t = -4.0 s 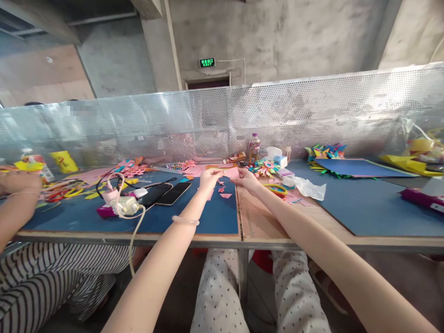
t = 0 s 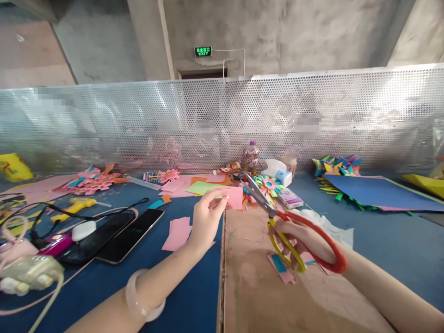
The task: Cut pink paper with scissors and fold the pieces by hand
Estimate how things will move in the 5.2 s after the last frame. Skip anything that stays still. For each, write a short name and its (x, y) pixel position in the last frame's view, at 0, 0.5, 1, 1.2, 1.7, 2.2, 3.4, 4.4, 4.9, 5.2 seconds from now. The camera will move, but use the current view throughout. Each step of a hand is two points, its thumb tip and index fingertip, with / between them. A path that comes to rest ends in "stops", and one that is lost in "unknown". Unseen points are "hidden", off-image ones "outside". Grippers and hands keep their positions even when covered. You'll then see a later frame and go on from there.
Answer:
scissors with red and yellow handles: hidden (292, 217) (286, 217) (286, 221) (288, 220) (292, 225) (285, 224) (283, 224) stops
small pink paper piece: (232, 197) (233, 199) (232, 200) (237, 202) (239, 205) (241, 208) (242, 203) (237, 203) (238, 205) (233, 201)
left hand: (228, 197)/(229, 193) (231, 202)/(228, 194) (230, 202)/(229, 200) (233, 204)/(233, 202) (235, 206)/(235, 205) (237, 209)/(239, 208) (240, 209)/(237, 207) (235, 208)/(233, 208) (235, 210)/(234, 210) (232, 206)/(229, 204)

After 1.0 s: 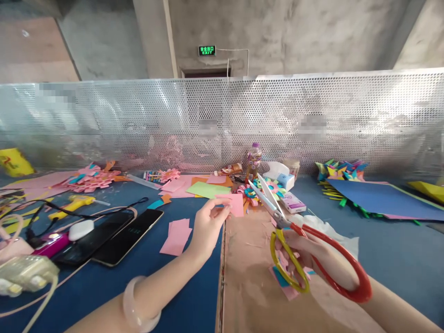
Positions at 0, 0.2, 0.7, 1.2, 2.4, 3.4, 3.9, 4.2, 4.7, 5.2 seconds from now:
scissors with red and yellow handles: (290, 227) (291, 231) (291, 228) (294, 230) (287, 234) (286, 233) (287, 230) (284, 233) (275, 253) (269, 254)
small pink paper piece: (233, 204) (239, 208) (241, 211) (243, 214) (244, 209) (239, 208) (239, 210) (234, 206) (233, 198) (230, 199)
left hand: (231, 207)/(231, 205) (234, 209)/(235, 207) (236, 212)/(237, 210) (239, 215)/(240, 213) (242, 215)/(238, 212) (236, 214)/(234, 214) (237, 216)/(235, 215) (234, 211)/(230, 209) (235, 207)/(230, 201) (235, 209)/(231, 203)
right hand: (284, 237)/(283, 253) (286, 247)/(287, 262) (291, 240)/(291, 259) (298, 243)/(289, 252) (292, 243)/(287, 263) (287, 243)/(290, 266) (290, 241)/(289, 261) (284, 245)/(286, 266) (272, 270)/(277, 282) (266, 268)/(283, 282)

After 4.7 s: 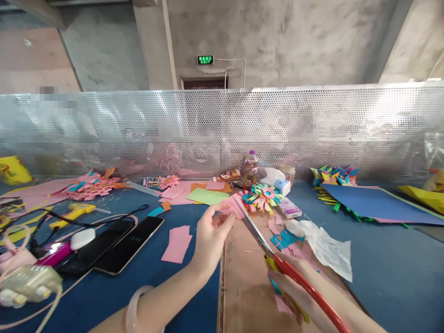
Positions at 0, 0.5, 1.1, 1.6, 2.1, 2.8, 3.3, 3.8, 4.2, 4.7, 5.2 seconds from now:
small pink paper piece: (232, 205) (230, 206) (229, 207) (229, 207) (229, 209) (231, 211) (231, 212) (226, 211) (229, 215) (226, 213) (225, 211)
left hand: (234, 214)/(230, 208) (235, 216)/(231, 210) (236, 216)/(230, 209) (237, 217)/(229, 208) (237, 217)/(231, 208) (239, 219)/(233, 208) (241, 220)/(234, 210) (232, 219)/(223, 201) (230, 218)/(227, 206) (225, 213)/(227, 213) (224, 213)/(227, 212)
right hand: (270, 273)/(275, 285) (264, 272)/(280, 285) (266, 273)/(278, 285) (270, 275)/(281, 285) (268, 274)/(283, 287) (271, 276)/(283, 291) (273, 275)/(283, 293) (261, 264)/(276, 286) (259, 274)/(274, 275) (272, 261)/(281, 268) (265, 256)/(279, 264)

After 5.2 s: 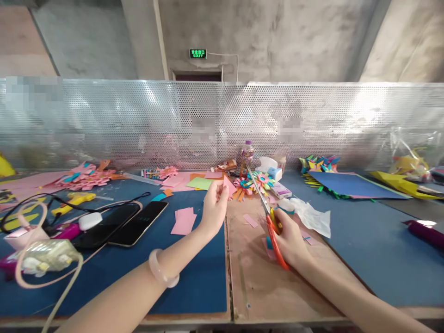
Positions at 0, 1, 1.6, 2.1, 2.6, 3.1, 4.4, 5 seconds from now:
left hand: (228, 187)/(230, 187) (236, 191)/(233, 198) (234, 188)/(233, 197) (235, 189)/(237, 195) (234, 188)/(235, 194) (233, 187)/(234, 194) (234, 188)/(236, 195) (235, 188)/(237, 192)
right hand: (263, 223)/(274, 228) (261, 227)/(272, 232) (264, 220)/(273, 237) (263, 222)/(276, 239) (261, 231)/(276, 244) (269, 233)/(261, 231) (261, 226)/(273, 242) (261, 226)/(270, 243)

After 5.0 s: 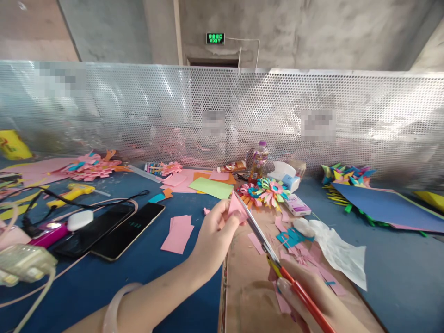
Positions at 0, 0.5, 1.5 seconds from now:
right hand: (274, 277)/(283, 297) (277, 284)/(286, 297) (271, 287)/(294, 307)

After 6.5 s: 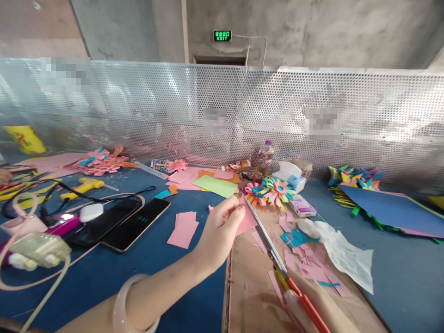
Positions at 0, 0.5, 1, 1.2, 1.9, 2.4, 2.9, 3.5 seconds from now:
scissors with red and yellow handles: hidden hidden hidden (291, 239) (275, 238) (284, 250) stops
small pink paper piece: (246, 217) (252, 222) (249, 226) (245, 218) (258, 230) (260, 237) stops
left hand: (243, 206)/(231, 221) (249, 210)/(239, 225) (256, 215)/(255, 224) (251, 209)/(248, 218) (260, 224)/(258, 231) (261, 226)/(266, 243) (265, 239)/(268, 231) (258, 235)/(259, 238)

